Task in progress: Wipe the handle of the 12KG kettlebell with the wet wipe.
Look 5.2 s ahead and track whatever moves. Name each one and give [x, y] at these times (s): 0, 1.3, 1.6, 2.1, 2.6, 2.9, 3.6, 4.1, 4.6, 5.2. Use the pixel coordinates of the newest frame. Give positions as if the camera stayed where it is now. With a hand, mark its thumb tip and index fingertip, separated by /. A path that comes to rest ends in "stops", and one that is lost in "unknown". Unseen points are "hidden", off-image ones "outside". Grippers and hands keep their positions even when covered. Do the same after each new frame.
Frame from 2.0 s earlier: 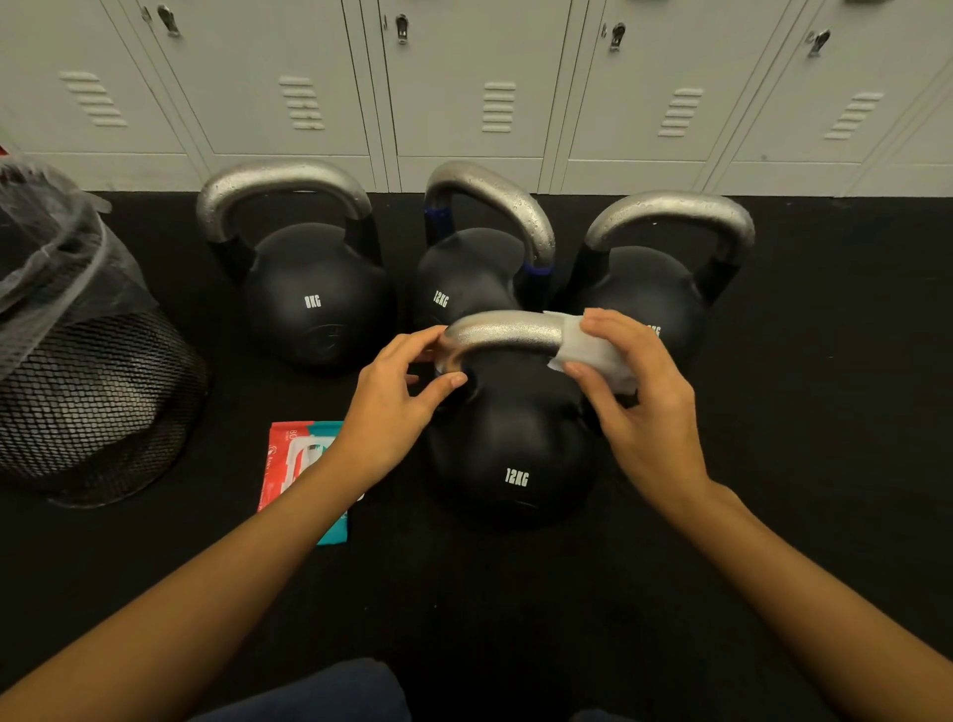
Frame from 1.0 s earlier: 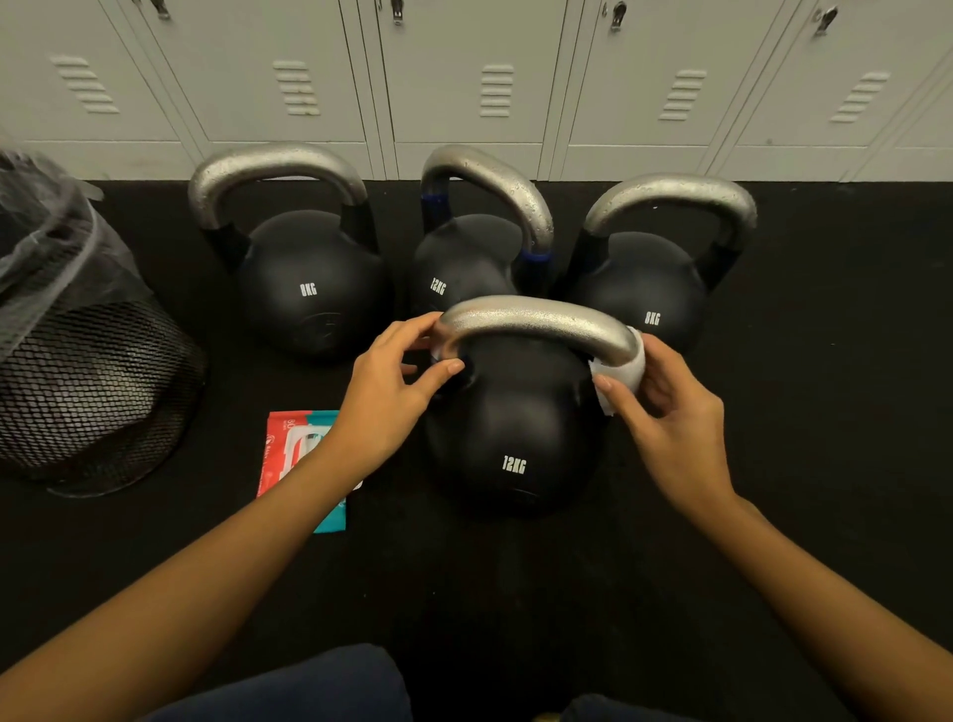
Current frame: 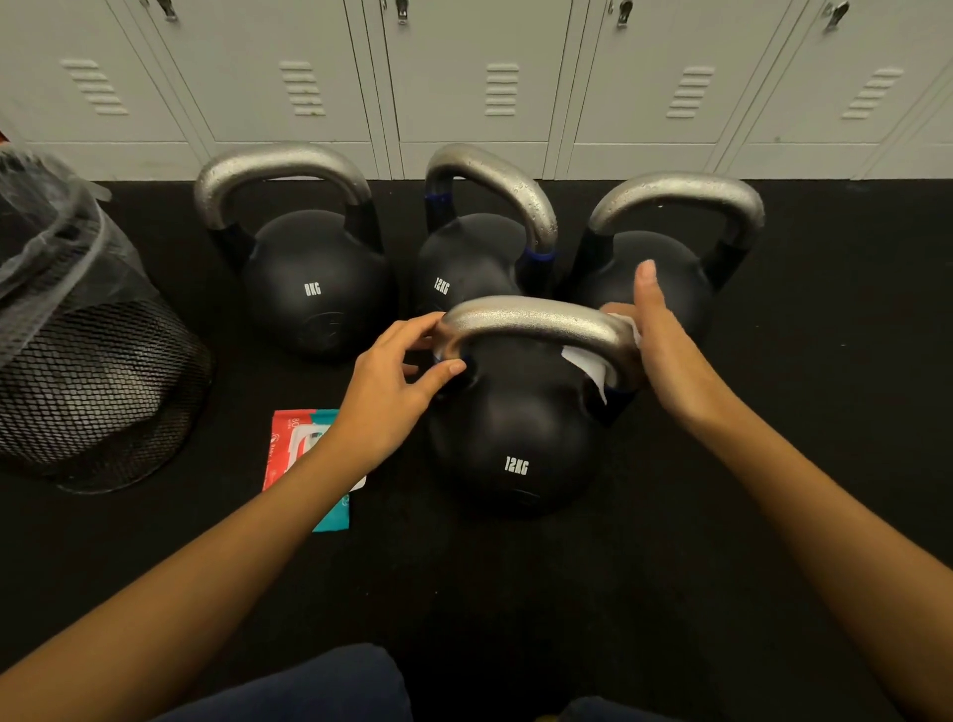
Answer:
white wet wipe: [603, 362] [493, 319] [451, 322] [439, 328] [441, 356] [471, 312] [569, 326] [469, 329] [474, 327] [511, 336]
left hand: [457, 364]/[445, 309] [477, 293]/[496, 307] [451, 286]/[478, 322] [454, 304]/[492, 343] [425, 319]/[452, 321] [460, 283]/[491, 307] [557, 326]/[540, 269] [458, 380]/[431, 339] [448, 373]/[438, 348] [448, 374]/[438, 349]
right hand: [631, 266]/[577, 350] [598, 277]/[562, 315] [610, 268]/[561, 317] [607, 274]/[560, 316] [609, 273]/[562, 311] [617, 270]/[566, 314] [604, 260]/[581, 247] [462, 316]/[479, 311] [462, 293]/[492, 321] [486, 287]/[520, 320]

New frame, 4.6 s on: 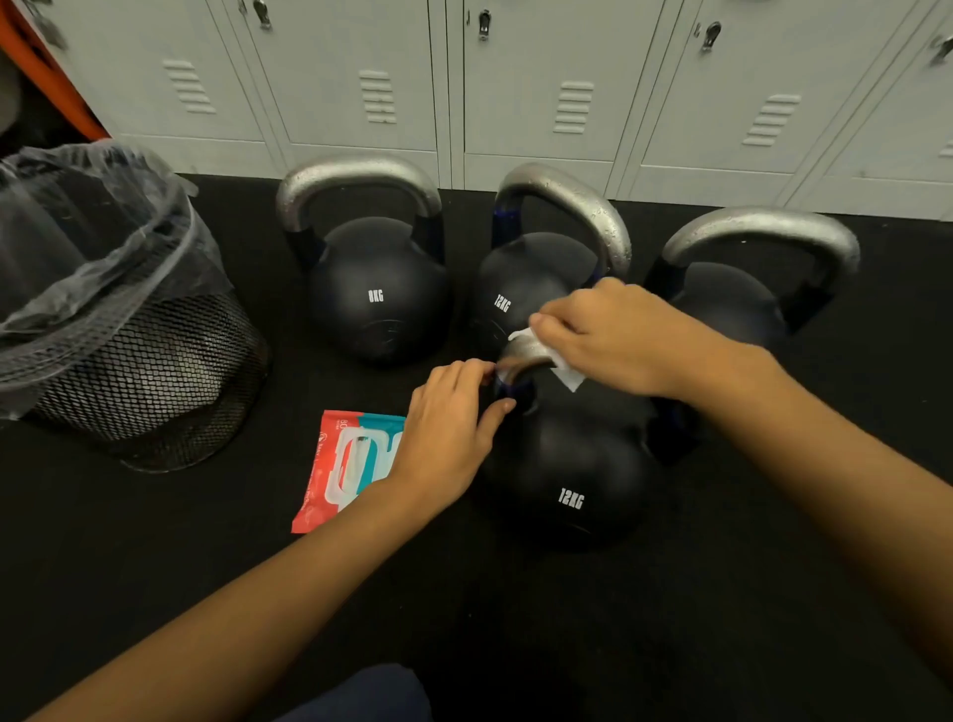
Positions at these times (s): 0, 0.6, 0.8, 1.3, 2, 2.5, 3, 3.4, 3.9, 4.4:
white wet wipe: [545, 354] [584, 367] [506, 339] [562, 359] [702, 396] [544, 329] [495, 379] [498, 374] [503, 431] [557, 414]
left hand: [509, 396]/[500, 369] [508, 397]/[500, 370] [510, 396]/[500, 368] [510, 396]/[498, 366] [509, 397]/[499, 367] [504, 399]/[501, 372] [437, 316]/[455, 306] [486, 262]/[515, 284] [490, 265]/[519, 295] [516, 284]/[541, 323]
right hand: [537, 319]/[563, 350] [563, 315]/[594, 352] [515, 319]/[522, 325] [542, 314]/[574, 354] [708, 360]/[657, 356] [553, 320]/[570, 336] [499, 374]/[484, 363] [514, 383]/[515, 386] [536, 483]/[507, 444] [579, 389]/[567, 375]

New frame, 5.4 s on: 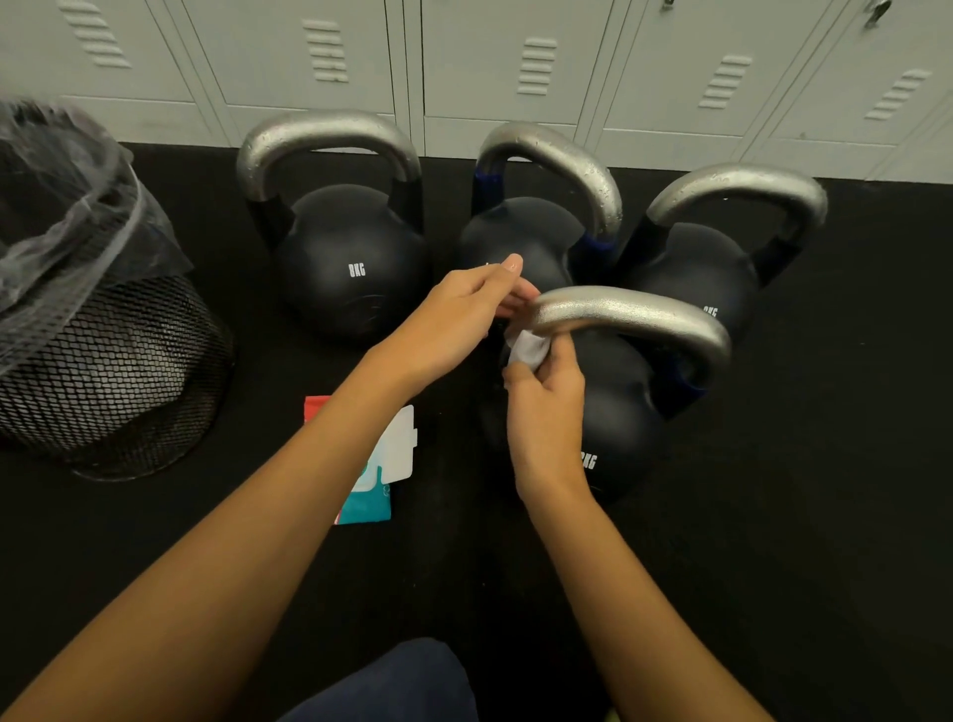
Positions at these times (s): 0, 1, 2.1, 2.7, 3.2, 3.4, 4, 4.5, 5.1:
white wet wipe: [529, 350] [557, 323] [740, 165] [682, 319] [576, 305] [570, 307] [567, 306] [721, 344] [701, 340]
left hand: [519, 255]/[547, 293] [531, 227]/[557, 264] [696, 119]/[687, 135] [651, 298]/[632, 294] [574, 359]/[545, 291] [554, 342]/[545, 300] [548, 344]/[544, 299] stops
right hand: [508, 359]/[543, 301] [550, 319]/[547, 296] [774, 182]/[835, 168] [706, 303]/[710, 239] [583, 290]/[550, 257] [579, 302]/[559, 270] [580, 309]/[571, 275] [715, 362]/[702, 307] [710, 356]/[712, 300]

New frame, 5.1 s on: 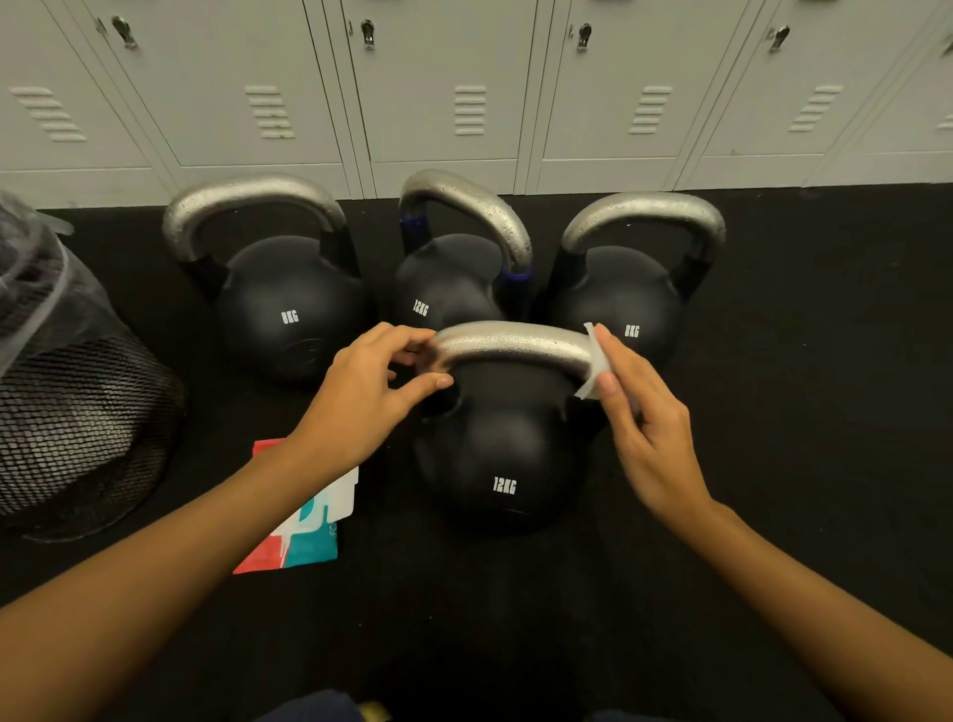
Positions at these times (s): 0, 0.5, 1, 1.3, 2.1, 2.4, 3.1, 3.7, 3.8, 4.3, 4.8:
white wet wipe: [593, 363] [512, 341] [563, 350] [494, 341] [500, 334] [513, 344] [618, 411] [615, 417] [608, 424] [597, 403] [603, 432]
right hand: [601, 379]/[598, 325] [515, 360]/[493, 315] [578, 335]/[549, 313] [497, 310]/[512, 339] [514, 329]/[513, 330] [521, 328]/[511, 326] [617, 367]/[565, 373] [627, 392]/[581, 385] [626, 410]/[591, 381] [569, 410]/[609, 371] [574, 427]/[605, 391]

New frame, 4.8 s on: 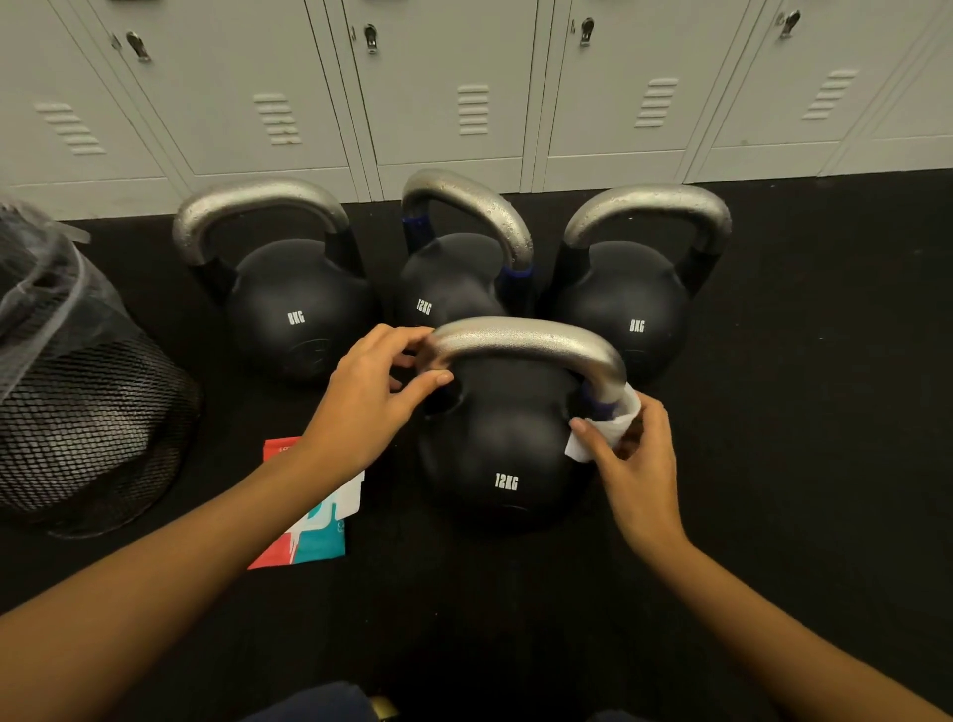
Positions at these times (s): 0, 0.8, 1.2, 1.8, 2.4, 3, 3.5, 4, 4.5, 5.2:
white wet wipe: [605, 427] [486, 344] [604, 342] [503, 331] [539, 353] [567, 342] [464, 336] [502, 325] [448, 337] [453, 329]
left hand: [445, 373]/[436, 325] [445, 375]/[436, 327] [445, 373]/[438, 325] [445, 373]/[436, 324] [442, 371]/[442, 323] [570, 289]/[564, 286] [453, 317]/[483, 337] [490, 302]/[501, 336] [445, 310]/[478, 343] [444, 309]/[472, 335]
right hand: [575, 422]/[606, 386] [492, 314]/[485, 321] [601, 329]/[564, 364] [504, 304]/[519, 341] [547, 336]/[544, 324] [592, 290]/[558, 298] [580, 288]/[540, 335] [575, 293]/[566, 356] [578, 294]/[571, 359] [644, 277]/[590, 313]

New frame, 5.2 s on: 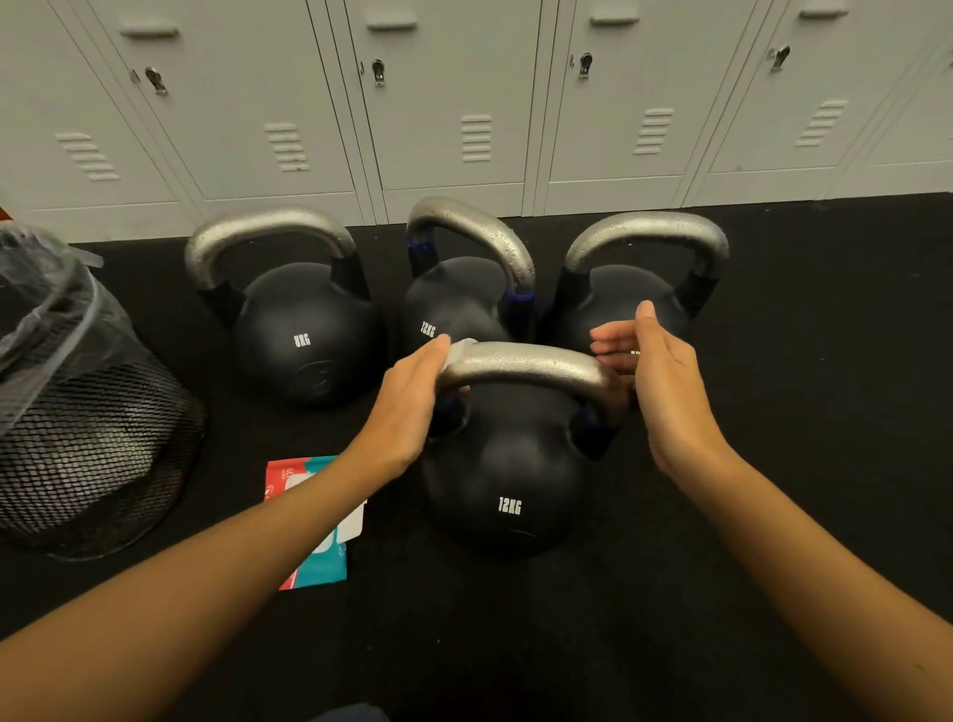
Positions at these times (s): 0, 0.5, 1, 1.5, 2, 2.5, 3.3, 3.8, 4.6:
white wet wipe: [457, 353] [598, 369] [524, 367] [464, 365] [573, 370] [511, 360] [476, 357] [611, 377] [582, 373]
left hand: [448, 334]/[475, 358] [591, 374]/[556, 350] [491, 405]/[445, 325] [445, 405]/[430, 377] stops
right hand: [644, 303]/[591, 338] [686, 290]/[624, 317] [533, 362]/[517, 339] [466, 365]/[464, 331] [577, 382]/[563, 338] [508, 336]/[513, 361] [476, 362]/[483, 341] [614, 364]/[571, 368] [580, 389]/[575, 337]

